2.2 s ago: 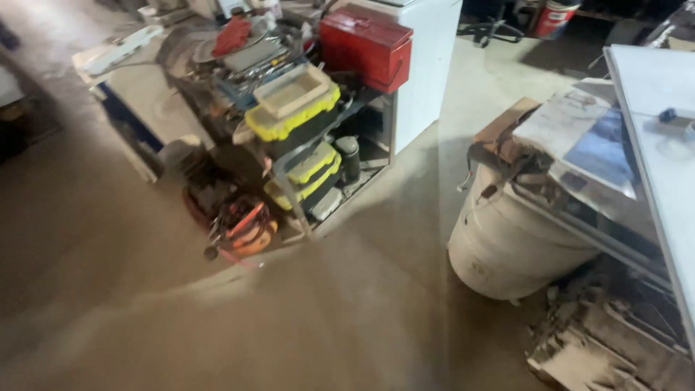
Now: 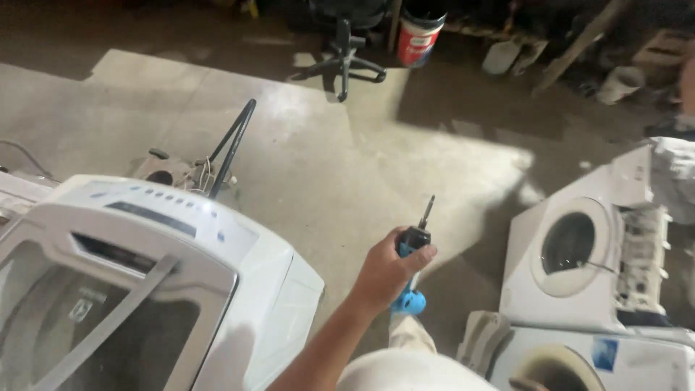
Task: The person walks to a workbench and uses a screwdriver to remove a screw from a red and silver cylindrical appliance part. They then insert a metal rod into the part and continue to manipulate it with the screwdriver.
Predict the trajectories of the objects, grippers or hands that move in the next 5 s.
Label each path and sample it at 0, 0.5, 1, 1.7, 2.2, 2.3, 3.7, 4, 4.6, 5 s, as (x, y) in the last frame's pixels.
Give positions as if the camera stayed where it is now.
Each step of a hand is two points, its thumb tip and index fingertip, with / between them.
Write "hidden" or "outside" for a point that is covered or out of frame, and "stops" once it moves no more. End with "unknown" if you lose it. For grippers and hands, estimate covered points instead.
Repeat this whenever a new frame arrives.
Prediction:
blue cordless screwdriver: (410, 261) (381, 86) outside outside outside outside outside outside outside outside
left hand: (432, 251)/(425, 245) (398, 79)/(386, 82) outside outside outside outside outside outside outside outside

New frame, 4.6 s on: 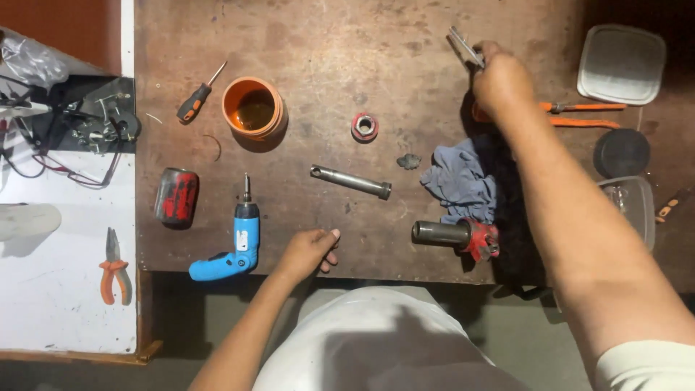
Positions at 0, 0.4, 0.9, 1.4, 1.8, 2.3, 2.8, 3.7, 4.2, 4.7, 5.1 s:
thin metal rod: (470, 50) (511, 45) hidden hidden hidden hidden hidden hidden hidden hidden hidden
small metal screw: hidden hidden (501, 227) (488, 235) (489, 234) (500, 232) (502, 234) (494, 250) (494, 256) (488, 272) (490, 268)
left hand: (335, 232)/(335, 247) (332, 222)/(332, 246) (330, 222)/(331, 243) (329, 222)/(330, 242) (331, 221)/(332, 241) (331, 221)/(332, 240) (331, 222)/(332, 241) (493, 257)/(488, 248) (490, 263)/(484, 259) (482, 274)/(479, 271) (482, 267)/(478, 264)
right hand: (480, 73)/(476, 55) (505, 61)/(507, 47) (524, 221)/(518, 205) (493, 245)/(492, 234) (493, 244)/(491, 234) (510, 232)/(506, 227) (512, 235)/(509, 235) (499, 255)/(495, 244) (496, 264)/(497, 251) (493, 278)/(493, 265) (493, 275)/(496, 264)

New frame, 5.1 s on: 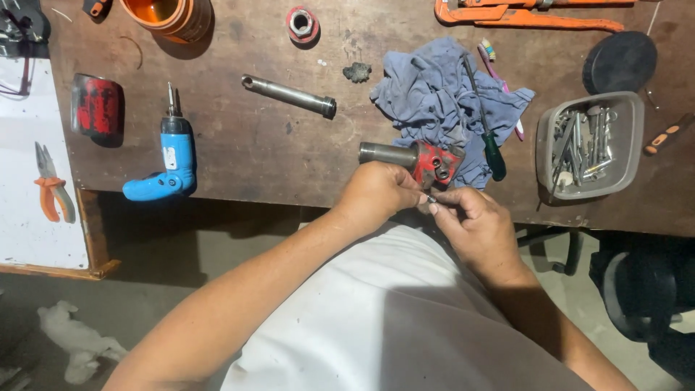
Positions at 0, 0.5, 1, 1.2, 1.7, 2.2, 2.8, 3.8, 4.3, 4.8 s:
red and silver cylindrical part: (416, 161) (416, 161) (416, 161) (416, 161) (416, 161) (416, 161) (422, 165) (428, 164) stops
green-handled screwdriver: (485, 127) (485, 127) (485, 127) (484, 129) (519, 136) (491, 222) (473, 206) (461, 186) stops
small metal screw: (431, 200) (435, 190) (435, 181) (374, 153) (356, 140) (345, 147) stops
left hand: (418, 197)/(418, 195) (421, 190)/(423, 185) (421, 184)/(421, 174) (376, 162)/(373, 152) (354, 148)/(352, 141) (347, 153)/(342, 140) (411, 187)/(409, 149) (400, 154)/(424, 136) stops
right hand: (433, 208)/(438, 196) (439, 200)/(443, 190) (449, 182)/(450, 173) (484, 161)/(497, 153) (521, 175)/(537, 168) (515, 255)/(518, 223) (490, 242)/(501, 209) (481, 214)/(496, 210) (478, 219)/(493, 215) (480, 213)/(501, 213)

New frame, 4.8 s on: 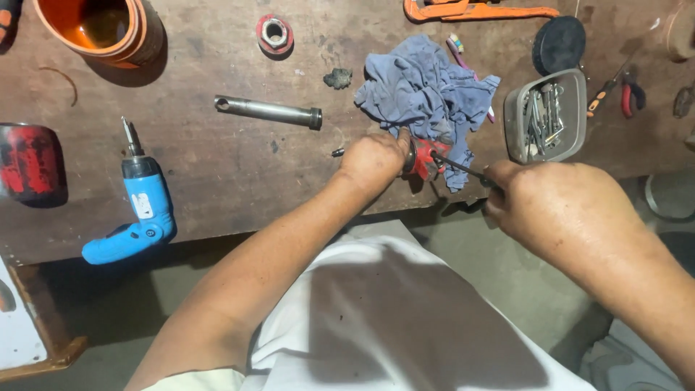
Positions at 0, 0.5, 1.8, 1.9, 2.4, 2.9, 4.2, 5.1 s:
red and silver cylindrical part: (416, 155) (416, 154) (424, 160) (423, 159) (415, 157) (412, 153) (412, 155) (325, 199)
green-handled screwdriver: (478, 175) (484, 189) (523, 185) (519, 185) (478, 116) (464, 110) stops
left hand: (387, 148)/(402, 128) (387, 146)/(403, 126) (420, 154)/(418, 131) (421, 147)/(424, 134) (392, 141)/(388, 137) (385, 131)/(377, 124) (389, 141)/(384, 136) (293, 189)/(286, 180)
right hand: (498, 196)/(514, 191) (503, 217)/(509, 194) (539, 204)/(521, 191) (535, 204)/(518, 190) (487, 153)/(482, 126) (447, 164)/(448, 131) (440, 172)/(439, 130) (362, 200)/(352, 165)

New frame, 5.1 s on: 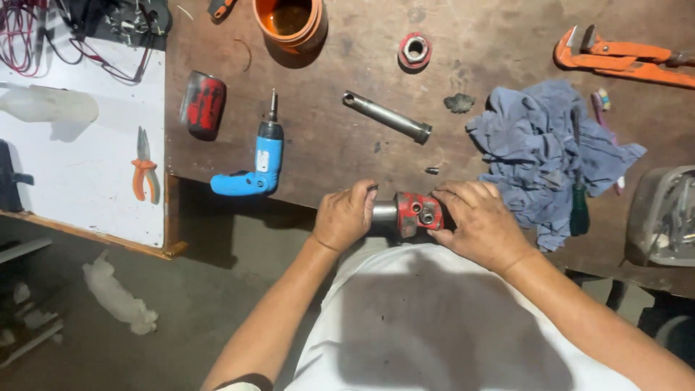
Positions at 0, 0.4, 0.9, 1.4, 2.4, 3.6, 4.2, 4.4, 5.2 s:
thin metal rod: hidden hidden outside outside (443, 107) (408, 151) (390, 160) (373, 166) (419, 154)
red and silver cylindrical part: (399, 213) (361, 182) (356, 171) (355, 175) (353, 175) (366, 174) stops
left hand: (374, 194)/(372, 184) (339, 164)/(337, 154) (329, 141)/(333, 138) (323, 146)/(324, 137) (334, 169)/(337, 160) (359, 170)/(373, 161) (359, 169)/(372, 160) stops
right hand: (433, 226)/(435, 192) (393, 202)/(396, 167) (388, 198)/(400, 158) (497, 144)/(520, 119) (452, 117)/(459, 108) (419, 159)/(421, 155) (404, 166)/(405, 164) (385, 169)/(392, 168) (438, 154)/(436, 158)

